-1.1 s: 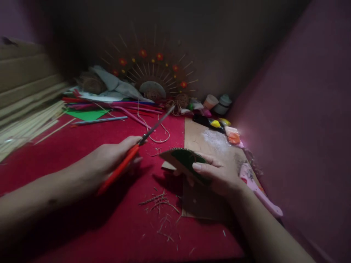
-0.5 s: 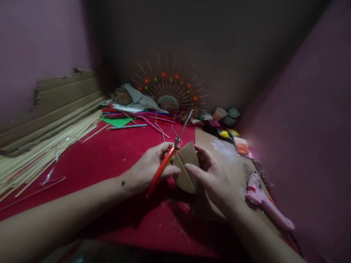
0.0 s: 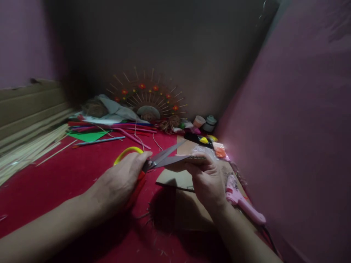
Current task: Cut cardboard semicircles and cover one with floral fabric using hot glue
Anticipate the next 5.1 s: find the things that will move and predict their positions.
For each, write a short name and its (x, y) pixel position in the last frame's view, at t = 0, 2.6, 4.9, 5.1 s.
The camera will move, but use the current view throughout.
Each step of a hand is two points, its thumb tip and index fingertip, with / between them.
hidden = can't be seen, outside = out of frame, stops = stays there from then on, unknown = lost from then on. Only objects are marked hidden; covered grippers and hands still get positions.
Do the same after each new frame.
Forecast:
red and yellow scissors: (147, 166) (146, 169) (148, 180) (148, 180)
green-faced cardboard semicircle: (185, 161) (177, 183) (171, 192) (171, 192)
left hand: (139, 171)/(151, 155) (144, 181)/(152, 170) (136, 188)/(149, 180) (136, 187)/(150, 181)
right hand: (185, 164)/(190, 158) (177, 175)/(178, 170) (171, 184)/(167, 179) (171, 184)/(171, 186)

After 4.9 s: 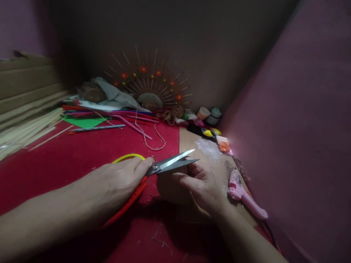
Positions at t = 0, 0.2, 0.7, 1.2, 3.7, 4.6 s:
red and yellow scissors: (149, 171) (149, 171) (143, 161) (138, 150) (145, 157) (146, 165)
green-faced cardboard semicircle: (174, 186) (174, 186) (174, 186) (175, 180) (184, 175) (185, 175)
right hand: (174, 177)/(170, 172) (174, 177)/(174, 179) (173, 177)/(173, 178) (178, 167)/(179, 160) (183, 162)/(185, 155) (187, 161)/(188, 157)

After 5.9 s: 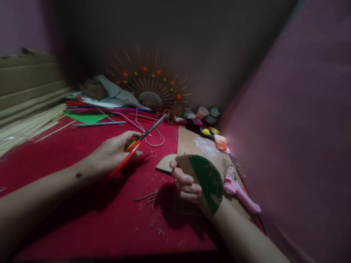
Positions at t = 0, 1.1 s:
green-faced cardboard semicircle: (203, 180) (188, 174)
right hand: (181, 165)/(174, 166) (190, 148)/(190, 152)

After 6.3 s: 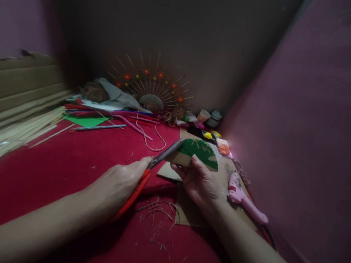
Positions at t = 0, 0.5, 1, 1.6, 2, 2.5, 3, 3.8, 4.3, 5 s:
red and yellow scissors: (150, 166) (142, 152) (142, 153) (144, 154) (122, 135) (130, 136) (133, 140) (133, 139) (136, 146) (142, 153)
green-faced cardboard semicircle: (193, 153) (186, 163) (182, 175) (173, 176) (139, 154) (140, 161) hidden hidden (153, 156) (153, 156)
plain brown cardboard semicircle: (170, 172) (170, 172) (170, 172) (170, 172) (170, 172) (171, 162) (168, 161) (169, 155) (178, 161) (178, 182)
left hand: (147, 185)/(155, 167) (142, 163)/(147, 155) unknown
right hand: (191, 155)/(194, 149) (183, 165)/(184, 151) (179, 176)/(178, 164) (167, 180)/(162, 169) (177, 183)/(176, 161) (176, 174)/(180, 145) (199, 154)/(191, 145) (188, 160)/(177, 156) (185, 169)/(184, 163) (187, 175)/(188, 169)

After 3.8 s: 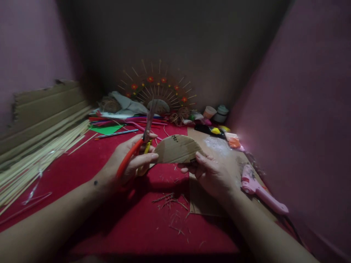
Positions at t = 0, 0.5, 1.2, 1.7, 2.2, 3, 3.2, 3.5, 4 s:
red and yellow scissors: (145, 139) (149, 144) (154, 151) (151, 150) (149, 150) (144, 144) (142, 142) (141, 142) (145, 143)
plain brown cardboard semicircle: (178, 150) (186, 154) (188, 173) (183, 162) (180, 167) (176, 154) (173, 154) (174, 154) (178, 154)
left hand: (161, 154)/(156, 139) (164, 159)/(160, 141) (167, 164)/(166, 149) (169, 158)/(163, 149) (168, 162)/(161, 145) (160, 148)/(156, 143) (156, 144)/(155, 142) (156, 144)/(155, 142) (165, 153)/(157, 141)
right hand: (195, 153)/(185, 150) (193, 161)/(192, 156) (195, 166)/(196, 160) (188, 159)/(183, 156) (195, 150)/(177, 160) (188, 161)/(183, 159) (189, 159)/(185, 157) (190, 159)/(185, 156) (197, 150)/(185, 152)

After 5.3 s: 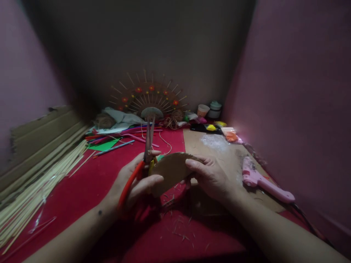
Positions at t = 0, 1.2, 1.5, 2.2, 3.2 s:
red and yellow scissors: (146, 161) (140, 159) (153, 163) (160, 165) (160, 165)
plain brown cardboard semicircle: (173, 170) (174, 162) (192, 139) (192, 144) (191, 146)
left hand: (162, 174)/(158, 157) (151, 165)/(154, 151) (154, 171)/(157, 153) (153, 177)/(160, 155) (151, 179)/(159, 160)
right hand: (185, 162)/(176, 163) (165, 168)/(167, 150) (186, 139)/(189, 134) (188, 142)/(190, 141) (187, 144)/(190, 142)

